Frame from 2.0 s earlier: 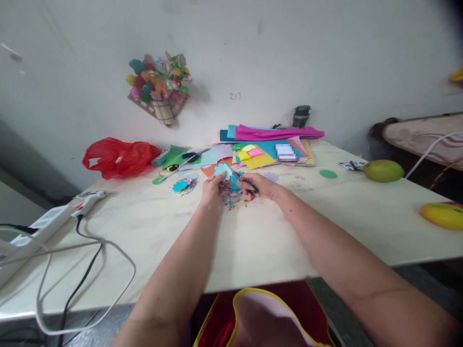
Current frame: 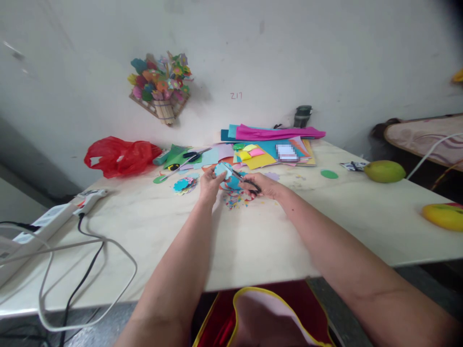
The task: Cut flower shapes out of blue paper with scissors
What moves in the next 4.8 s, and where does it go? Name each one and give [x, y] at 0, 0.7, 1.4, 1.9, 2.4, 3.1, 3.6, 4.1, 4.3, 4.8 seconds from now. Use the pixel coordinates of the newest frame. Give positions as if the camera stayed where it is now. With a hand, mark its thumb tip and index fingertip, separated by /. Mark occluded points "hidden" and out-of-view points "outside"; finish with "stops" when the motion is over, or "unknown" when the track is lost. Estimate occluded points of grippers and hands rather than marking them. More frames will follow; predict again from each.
left hand: [230, 171]/[224, 168] [232, 172]/[227, 173] [232, 173]/[227, 172] [232, 170]/[228, 172] [231, 173]/[227, 175] stops

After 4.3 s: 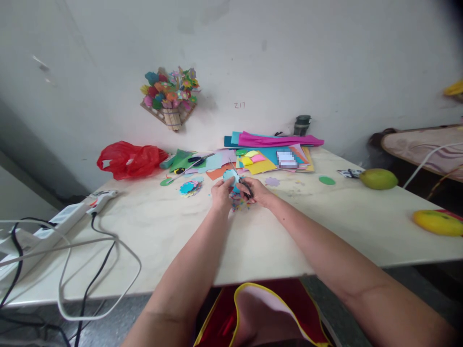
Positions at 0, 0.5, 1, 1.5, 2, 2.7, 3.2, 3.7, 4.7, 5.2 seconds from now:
black-handled scissors: [243, 184] [243, 185] [245, 183] [250, 177] [249, 180] [246, 182] stops
light blue paper flower: [231, 176] [229, 178] [231, 179] [239, 187] [238, 186] [228, 179] stops
left hand: [236, 176]/[230, 181] [233, 178]/[229, 181] [235, 180]/[231, 181] [242, 189]/[240, 188] [241, 186]/[238, 188] [231, 178]/[226, 179] stops
right hand: [232, 187]/[238, 187] [233, 189]/[238, 188] [233, 187]/[242, 185] [244, 180]/[247, 175] [243, 186]/[245, 177] [239, 185]/[242, 187] [239, 191]/[245, 192] stops

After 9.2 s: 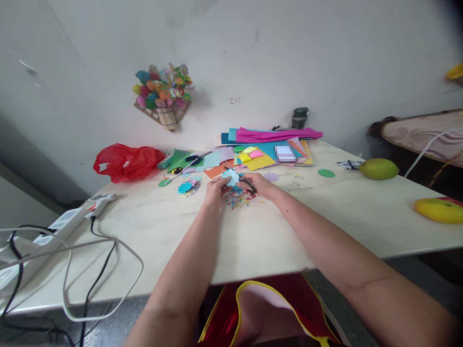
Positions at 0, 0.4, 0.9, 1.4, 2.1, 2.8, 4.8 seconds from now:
black-handled scissors: [244, 180] [243, 180] [241, 180] [242, 180] [245, 177] [245, 177] [248, 190]
light blue paper flower: [230, 177] [230, 177] [228, 178] [229, 179] [239, 189] [233, 183] hidden
left hand: [231, 178]/[223, 183] [230, 178]/[222, 183] [230, 178]/[221, 183] [230, 179]/[223, 182] [242, 189]/[238, 191] [236, 182]/[232, 184] unknown
right hand: [233, 186]/[239, 185] [232, 188]/[240, 185] [233, 189]/[239, 185] [234, 190]/[239, 186] [240, 185]/[242, 178] [238, 184]/[241, 178] [276, 159]/[291, 152]

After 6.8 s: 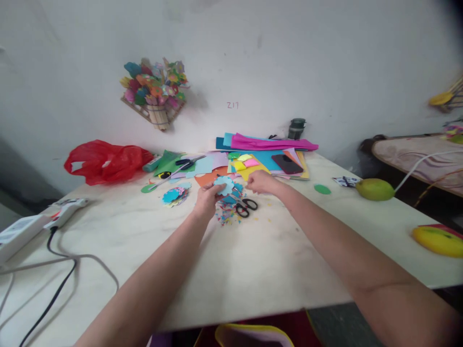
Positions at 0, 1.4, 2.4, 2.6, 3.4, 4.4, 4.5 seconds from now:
black-handled scissors: [242, 203] [236, 188] [240, 186] [239, 186] [232, 194] stops
light blue paper flower: [224, 186] [222, 197] [226, 192] [225, 192] [211, 185] stops
left hand: [227, 185]/[224, 185] [224, 197]/[221, 196] [230, 197]/[227, 196] [229, 196]/[226, 196] [215, 185]/[213, 186] [216, 187]/[211, 189] [216, 188]/[212, 189]
right hand: [248, 187]/[249, 190] [229, 192]/[232, 188] [231, 190]/[237, 182] [230, 190]/[236, 182] [226, 195]/[230, 201] [223, 204]/[232, 206] [223, 204]/[231, 206]

